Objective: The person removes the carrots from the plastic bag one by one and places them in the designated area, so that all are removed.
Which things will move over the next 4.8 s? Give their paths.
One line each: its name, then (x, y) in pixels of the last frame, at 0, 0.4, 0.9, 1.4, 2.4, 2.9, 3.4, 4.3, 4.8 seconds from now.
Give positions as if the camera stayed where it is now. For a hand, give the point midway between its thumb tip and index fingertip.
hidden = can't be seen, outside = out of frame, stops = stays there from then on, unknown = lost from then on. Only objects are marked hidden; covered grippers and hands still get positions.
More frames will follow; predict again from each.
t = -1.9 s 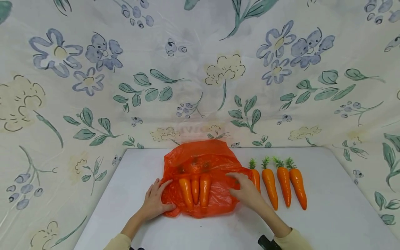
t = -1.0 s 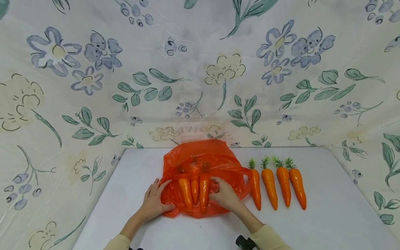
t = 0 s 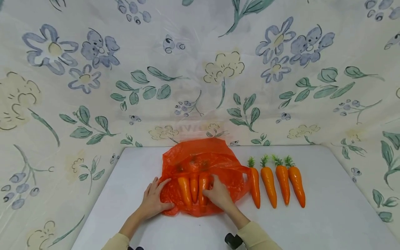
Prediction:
orange carrot with green top: (203, 188) (203, 187) (206, 186) (208, 186) (216, 184) (215, 182) (217, 186) (225, 193) (230, 198)
right hand: (197, 182) (194, 183) (197, 182) (199, 181) (206, 176) (206, 175) (208, 178) (214, 186) (219, 191)

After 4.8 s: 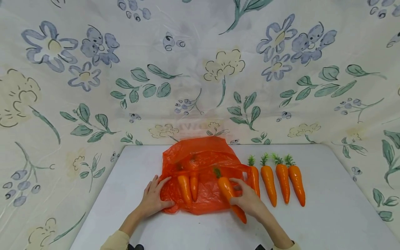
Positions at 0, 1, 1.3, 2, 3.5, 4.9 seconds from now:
orange carrot with green top: (230, 197) (257, 199) (265, 197) (287, 184) (309, 182) (309, 184)
right hand: (218, 189) (242, 194) (251, 192) (274, 178) (299, 176) (298, 177)

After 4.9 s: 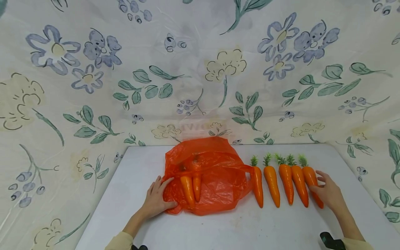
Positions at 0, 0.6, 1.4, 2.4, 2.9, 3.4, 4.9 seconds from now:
right hand: (302, 177) (295, 173) (273, 172) (251, 175) (236, 180) (218, 183) (192, 180)

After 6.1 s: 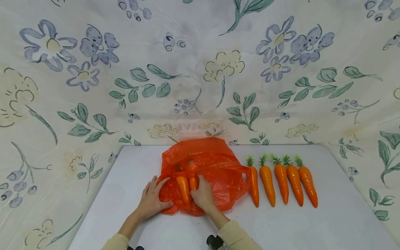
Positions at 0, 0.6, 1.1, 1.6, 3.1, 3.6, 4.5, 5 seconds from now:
orange carrot with green top: (194, 183) (201, 183) (206, 183) (212, 183) (218, 184) (218, 190) (213, 197) (218, 185)
right hand: (185, 181) (193, 181) (198, 181) (202, 179) (210, 184) (211, 189) (207, 197) (213, 187)

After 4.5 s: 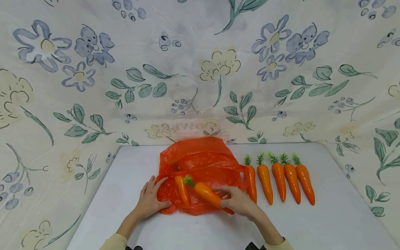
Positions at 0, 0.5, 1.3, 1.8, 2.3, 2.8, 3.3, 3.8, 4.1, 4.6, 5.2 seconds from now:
orange carrot with green top: (211, 197) (215, 184) (250, 169) (279, 165) (309, 167) (317, 177) stops
right hand: (205, 196) (211, 186) (245, 171) (272, 168) (301, 168) (310, 178) (308, 181) (307, 181) (307, 181) (309, 180) (294, 173)

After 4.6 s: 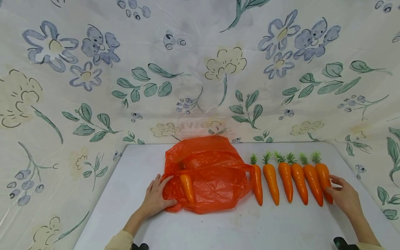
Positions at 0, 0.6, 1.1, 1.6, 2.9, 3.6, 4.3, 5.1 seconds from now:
right hand: (317, 181) (302, 173) (282, 169) (265, 170) (205, 184) (182, 184) (177, 186) (184, 185)

